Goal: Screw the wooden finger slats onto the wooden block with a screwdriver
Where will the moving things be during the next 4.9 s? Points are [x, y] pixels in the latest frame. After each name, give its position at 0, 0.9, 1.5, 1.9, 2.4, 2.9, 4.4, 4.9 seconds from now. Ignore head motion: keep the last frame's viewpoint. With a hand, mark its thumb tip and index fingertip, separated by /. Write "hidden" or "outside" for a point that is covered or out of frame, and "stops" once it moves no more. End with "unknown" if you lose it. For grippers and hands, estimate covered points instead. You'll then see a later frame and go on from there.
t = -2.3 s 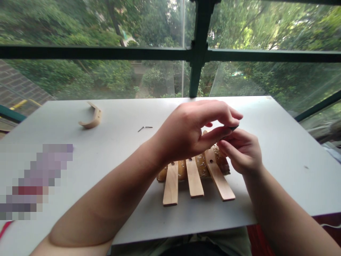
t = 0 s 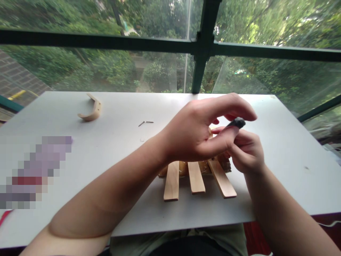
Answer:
black-handled screwdriver: [233, 125] [227, 126] [232, 121] [230, 126] [233, 122] [231, 123] [233, 124] [230, 126]
left hand: [233, 129]/[257, 125] [252, 136]/[232, 122] [240, 125]/[254, 121] [248, 140]/[241, 121] [236, 127]/[251, 121] [236, 127]/[252, 115] [238, 129]/[252, 115] [235, 131]/[248, 118]
right hand: [221, 141]/[215, 138] [215, 143]/[219, 134] [224, 140]/[217, 131] [218, 142]/[217, 133] [224, 140]/[219, 127] [220, 140]/[218, 131] stops

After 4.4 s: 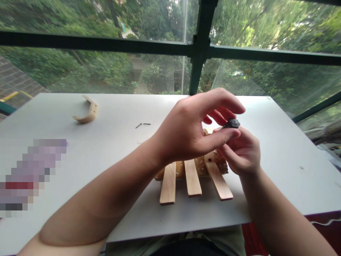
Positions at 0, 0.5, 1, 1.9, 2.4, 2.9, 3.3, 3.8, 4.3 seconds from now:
black-handled screwdriver: [228, 126] [226, 128] [227, 129] [228, 131] [225, 130] [225, 132] [226, 133] stops
left hand: [233, 131]/[246, 118] [230, 133]/[243, 121] [226, 133]/[243, 122] [230, 136]/[245, 121] [227, 134]/[242, 123] [224, 136]/[245, 126] [225, 140]/[249, 130] [229, 137]/[243, 124] [226, 138]/[247, 128]
right hand: [217, 144]/[216, 134] [217, 143]/[215, 134] [219, 145]/[217, 133] [216, 145]/[212, 136] [216, 144]/[211, 133] [217, 146]/[211, 134] [216, 146]/[212, 143] [216, 145]/[211, 136] [214, 147]/[210, 138]

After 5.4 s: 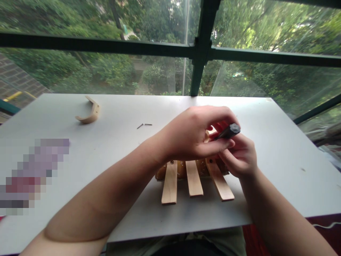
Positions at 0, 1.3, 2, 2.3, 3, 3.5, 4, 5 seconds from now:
left hand: [227, 140]/[238, 134] [220, 141]/[225, 136] [231, 138]/[237, 127] [231, 133]/[246, 132] [233, 136]/[246, 133] [233, 138]/[243, 126] [232, 139]/[242, 128] [230, 128]/[248, 124]

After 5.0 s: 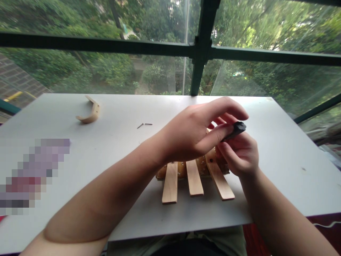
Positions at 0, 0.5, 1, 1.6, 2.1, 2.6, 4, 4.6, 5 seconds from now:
black-handled screwdriver: [233, 132] [230, 130] [236, 131] [226, 135] [229, 135] [236, 136] [239, 138] [235, 140] [233, 142]
left hand: [230, 128]/[249, 123] [236, 137]/[241, 121] [234, 134]/[247, 126] [217, 133]/[222, 132] [203, 135]/[208, 136] [201, 143]/[207, 136] [207, 141]/[207, 137] [208, 142]/[205, 138] [208, 142]/[204, 139]
right hand: [219, 144]/[215, 137] [215, 143]/[218, 139] [219, 145]/[216, 137] [216, 145]/[216, 136] [221, 143]/[222, 132] [229, 141]/[228, 135] [243, 131]/[240, 136] [236, 132]/[238, 139] [235, 135]/[236, 140]

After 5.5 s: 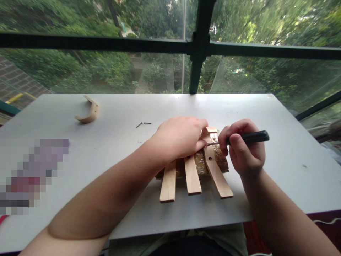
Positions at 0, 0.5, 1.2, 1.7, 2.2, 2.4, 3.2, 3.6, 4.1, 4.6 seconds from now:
black-handled screwdriver: [231, 140] [236, 139] [237, 137] [224, 136] [222, 135] [220, 137] stops
left hand: [206, 140]/[203, 136] [206, 140]/[205, 135] [206, 141]/[206, 134] [198, 137]/[203, 136] [199, 138]/[202, 137] [212, 155]/[206, 136] [203, 148]/[203, 138] [203, 148]/[204, 138] [205, 149]/[205, 136] [205, 150]/[206, 135]
right hand: [233, 136]/[232, 137] [264, 129]/[247, 122] [249, 119]/[252, 119] [230, 118]/[232, 122] [223, 120]/[227, 124] [221, 121]/[225, 129] [220, 123]/[224, 134] [219, 124]/[223, 134] [221, 124]/[225, 131] [224, 130]/[229, 126]

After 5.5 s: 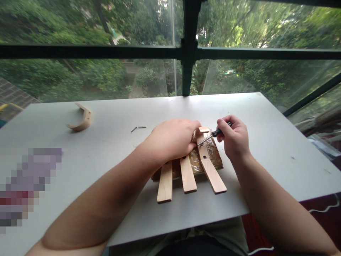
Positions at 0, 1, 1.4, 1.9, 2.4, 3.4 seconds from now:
black-handled screwdriver: [216, 133] [225, 129] [225, 130] [225, 132] [225, 135] [220, 133]
right hand: [217, 119]/[221, 127] [230, 114]/[232, 120] [230, 114]/[232, 121] [228, 118]/[232, 124] [228, 122]/[234, 128] [225, 133]/[227, 115]

